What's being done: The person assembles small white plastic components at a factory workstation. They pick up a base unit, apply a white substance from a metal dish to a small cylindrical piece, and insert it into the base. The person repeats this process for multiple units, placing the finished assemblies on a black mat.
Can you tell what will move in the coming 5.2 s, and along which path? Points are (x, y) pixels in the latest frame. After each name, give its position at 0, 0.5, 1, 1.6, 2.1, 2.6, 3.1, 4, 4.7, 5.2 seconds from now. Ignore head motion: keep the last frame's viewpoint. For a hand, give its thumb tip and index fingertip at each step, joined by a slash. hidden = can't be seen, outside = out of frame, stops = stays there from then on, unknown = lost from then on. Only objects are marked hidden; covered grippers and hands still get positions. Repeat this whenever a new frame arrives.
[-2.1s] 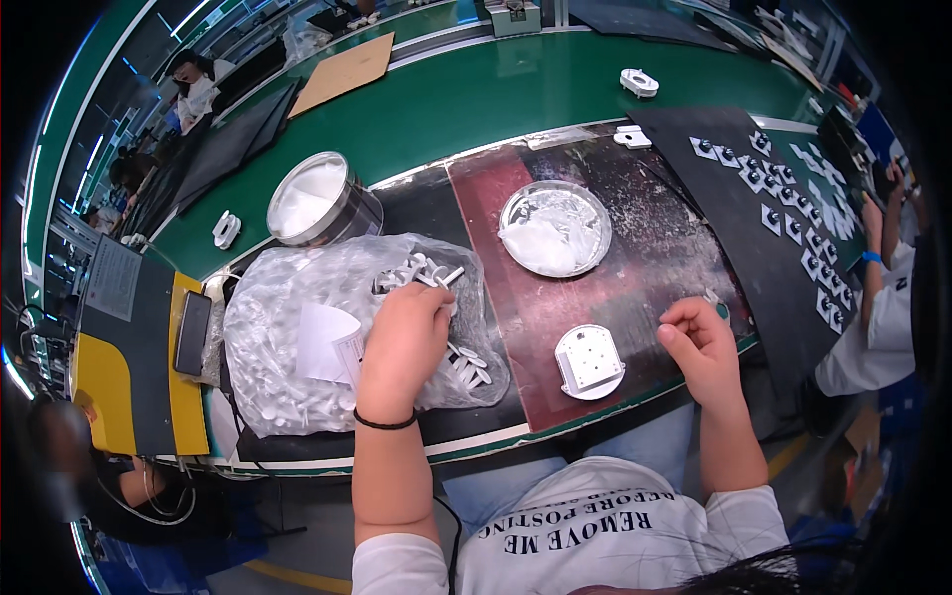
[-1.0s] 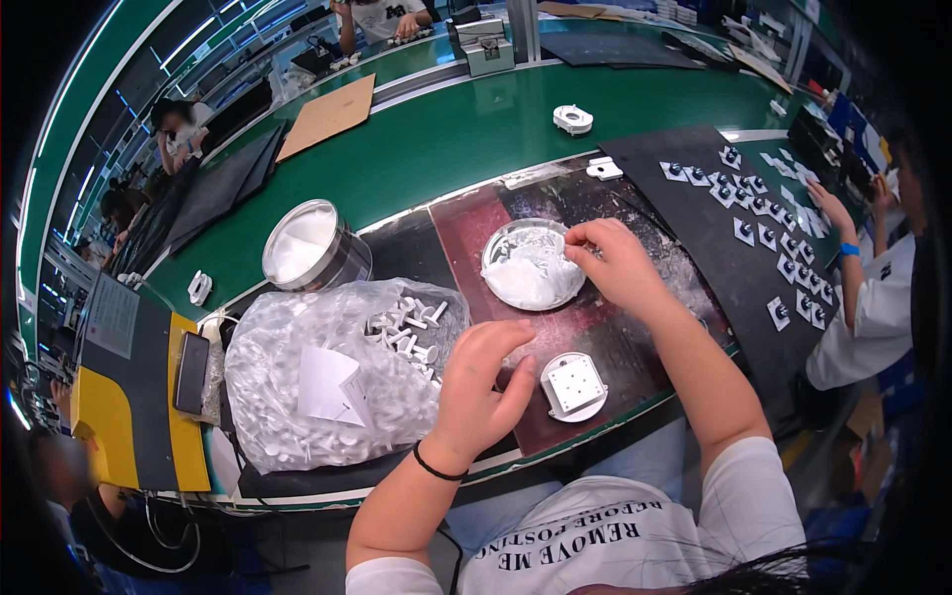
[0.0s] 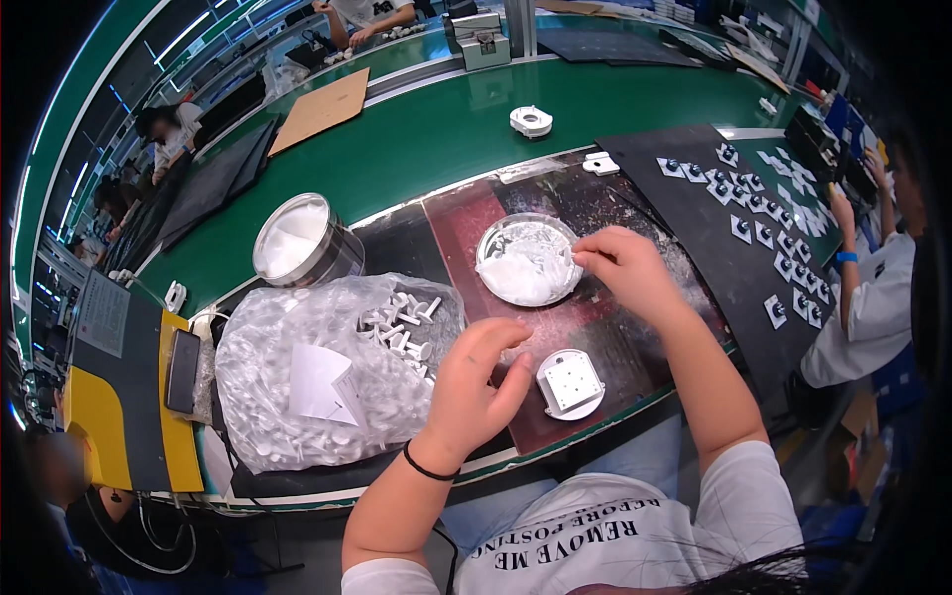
white plastic pin with round head: (574, 254) (595, 321) (570, 339) (569, 354) (565, 357) (562, 356) (473, 312) (505, 327) (511, 331) (546, 351)
white square block with holes: (571, 381) (571, 381) (566, 384) (567, 385) (574, 380) (572, 383) (457, 327) (526, 353) (537, 362) (564, 378)
white round plastic base: (570, 387) (570, 387) (567, 388) (568, 388) (573, 385) (572, 388) (465, 334) (524, 359) (533, 367) (560, 382)
white round plastic base: (531, 120) (531, 120) (531, 120) (531, 120) (531, 120) (531, 120) (391, 162) (615, 360) (627, 373) (609, 353)
left hand: (524, 359)/(526, 334) (565, 421)/(535, 306) (567, 422)/(544, 305) (567, 420)/(543, 303) (570, 424)/(548, 308) (572, 417)/(544, 305) (510, 378)/(421, 281) (528, 406)/(469, 289) (532, 408)/(481, 295) (552, 422)/(533, 313)
right hand: (581, 260)/(578, 256) (603, 325)/(592, 319) (570, 354)/(563, 341) (575, 367)/(569, 346) (609, 361)/(597, 333) (568, 347)/(566, 318) (417, 180)/(408, 158) (629, 403)/(619, 378) (635, 399)/(651, 339) (594, 403)/(625, 333)

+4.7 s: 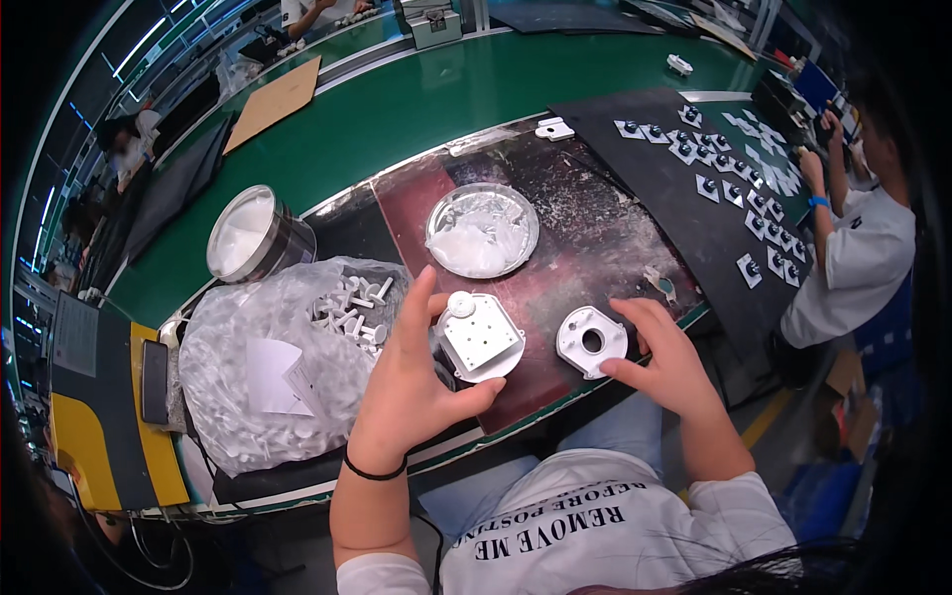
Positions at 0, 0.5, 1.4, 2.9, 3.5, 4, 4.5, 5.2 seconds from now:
white plastic pin with round head: (461, 305) (503, 324) (490, 318) (497, 320) (494, 317) (449, 304) (511, 345) (547, 381)
white square block with holes: (480, 335) (513, 352) (500, 345) (515, 345) (511, 345) (498, 344) (589, 320) (569, 332)
white round plastic base: (480, 341) (513, 356) (500, 351) stops
white round plastic base: (591, 341) (570, 321) (572, 314) (560, 334) stops
left hand: (492, 385)/(425, 269) (516, 398)/(484, 284) (501, 389)/(475, 282) (491, 337)/(496, 301) (490, 334)/(493, 303) (454, 324)/(449, 289) (504, 363)/(510, 326) (541, 397)/(552, 369)
right hand: (603, 368)/(617, 304) (561, 375)/(588, 299) (583, 350)/(588, 280) (533, 373)/(513, 314) (532, 372)/(513, 312) (520, 373)/(502, 317) (606, 352)/(597, 292) (590, 358)/(575, 306)

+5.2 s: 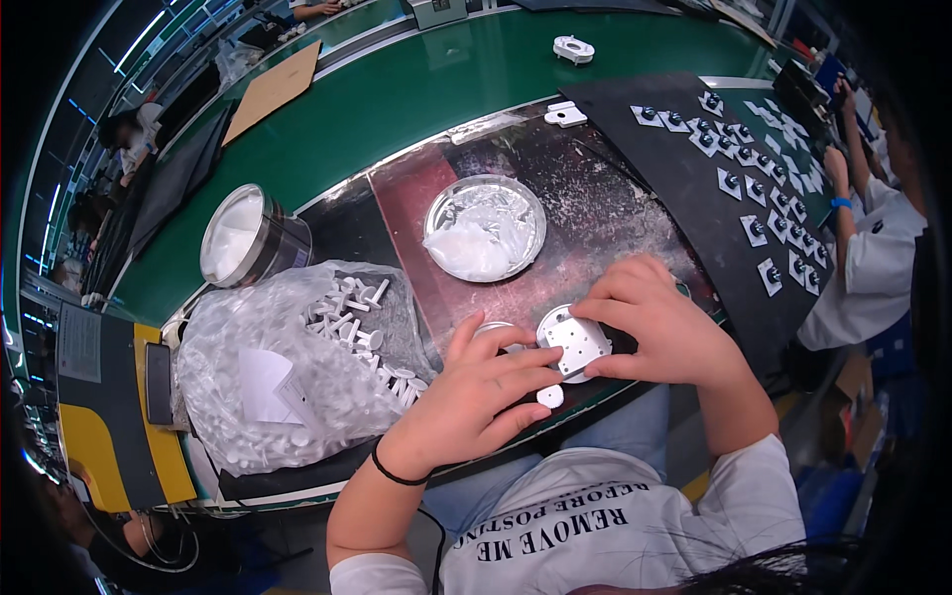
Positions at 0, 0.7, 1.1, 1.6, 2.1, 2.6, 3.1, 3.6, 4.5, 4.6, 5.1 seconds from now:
white plastic pin with round head: (549, 396) (550, 395) (550, 398) (551, 397) (551, 398) (544, 397) (543, 305) (546, 306) (541, 310) stops
left hand: (542, 412)/(555, 383) (544, 415)/(555, 384) (544, 416)/(558, 381) (543, 416)/(557, 383) (543, 418)/(556, 384) (538, 414)/(551, 377) (539, 326)/(539, 290) (545, 325)/(545, 294) (540, 330)/(538, 299) stops
right hand: (596, 371)/(583, 315) (594, 372)/(577, 315) (596, 370)/(576, 316) (600, 368)/(574, 315) (601, 370)/(573, 315) (613, 367)/(591, 293) (593, 376)/(597, 293) (587, 387)/(590, 308) unknown

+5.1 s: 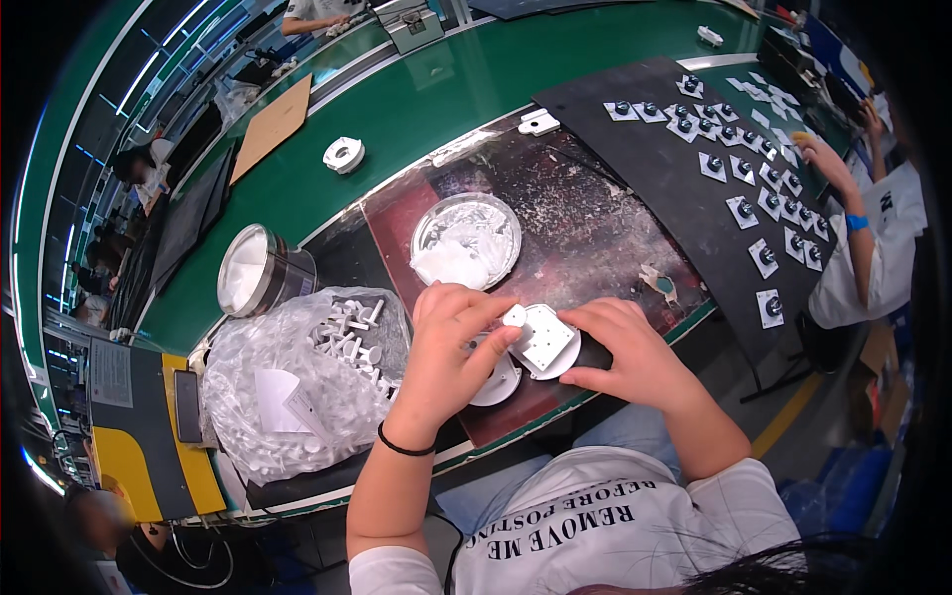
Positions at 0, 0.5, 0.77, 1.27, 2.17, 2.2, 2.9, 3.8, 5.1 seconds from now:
white plastic pin with round head: (513, 317) (405, 315) (293, 320) (301, 302) (487, 334) (487, 333) (492, 296) (448, 337) (454, 345)
white square block with holes: (543, 338) (540, 339) (540, 339) (540, 339) (540, 339) (540, 339) (540, 339) (536, 341) (604, 309)
white round plastic base: (344, 155) (344, 155) (329, 173) (331, 158) (614, 302) (613, 303) (602, 305) hidden (601, 315)
left hand: (516, 335)/(510, 306) (421, 335)/(399, 297) (318, 328)/(281, 306) (318, 311)/(285, 293) (492, 351)/(486, 315) (491, 350)/(485, 314) (499, 317)/(492, 282) (461, 356)/(446, 321) (467, 363)/(449, 327)
right hand: (568, 382)/(565, 315) (462, 202)/(438, 169) (324, 189)/(321, 171) (310, 158)/(323, 125) (643, 284)/(631, 261) (642, 286)/(637, 257) (595, 346)/(622, 278) (563, 363)/(541, 319) (630, 333)/(610, 297)

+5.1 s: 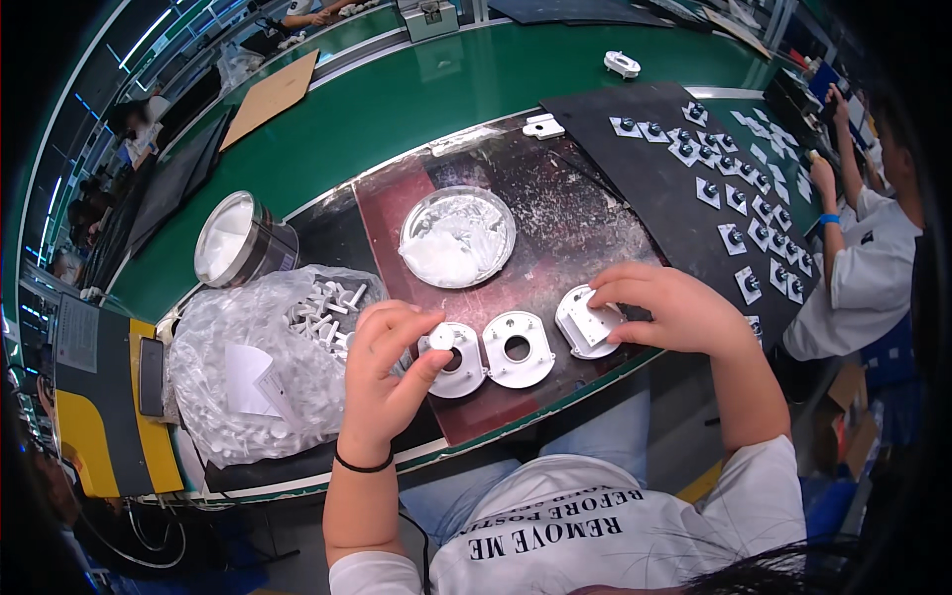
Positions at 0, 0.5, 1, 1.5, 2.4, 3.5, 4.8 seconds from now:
white plastic pin with round head: (442, 338) (460, 340) (558, 302) (559, 291) hidden (559, 298) (549, 292)
white square block with holes: (593, 317) (579, 333) (578, 333) (575, 332) (575, 334) (572, 334) hidden
white round plastic base: (589, 323) (576, 338) (576, 339) (575, 338) (574, 339) (573, 340) hidden
left hand: (453, 358)/(438, 319) (470, 363)/(459, 322) (553, 323)/(556, 286) (560, 309)/(561, 278) unknown
right hand: (616, 343)/(600, 306) (601, 364)/(586, 326) (601, 382)/(606, 315) (586, 382)/(595, 316) stops

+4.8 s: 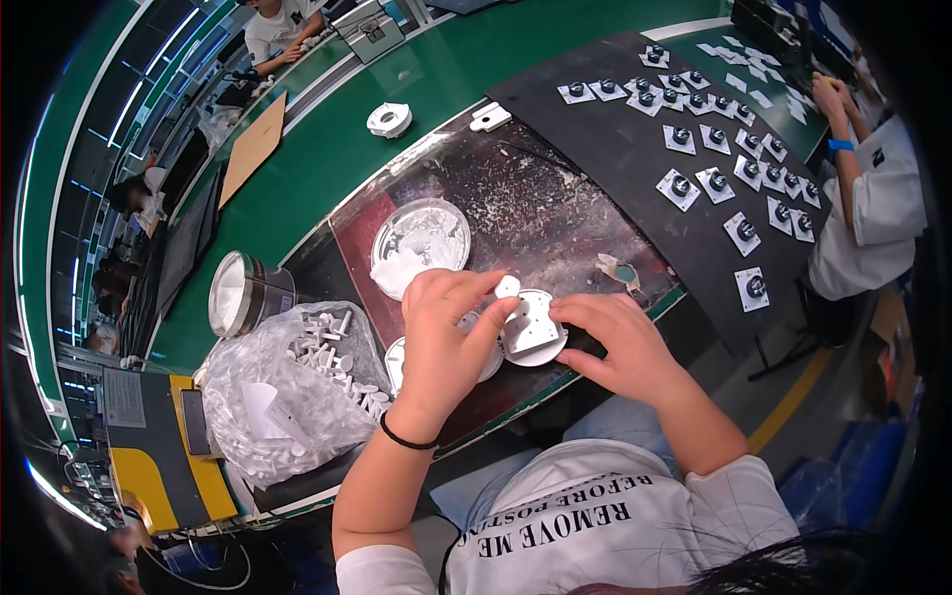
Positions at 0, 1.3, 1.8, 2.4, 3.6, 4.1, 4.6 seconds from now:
white plastic pin with round head: (507, 289) (507, 290) (515, 292) (522, 295) (522, 292) (454, 155) (368, 125)
white square block with holes: hidden (528, 325) (528, 325) (532, 321) (532, 318) (462, 184) (367, 137)
white round plastic base: hidden (530, 331) (529, 330) (533, 327) (534, 325) (459, 193) (367, 147)
white round plastic base: (388, 119) (388, 119) (388, 119) (388, 119) (276, 267) (289, 358) (293, 368)
left hand: (511, 307)/(497, 279) (506, 308)/(504, 279) (511, 310)/(511, 281) (364, 288)/(356, 263) (211, 280)/(275, 203) (226, 374)/(264, 314) (245, 396)/(256, 342)

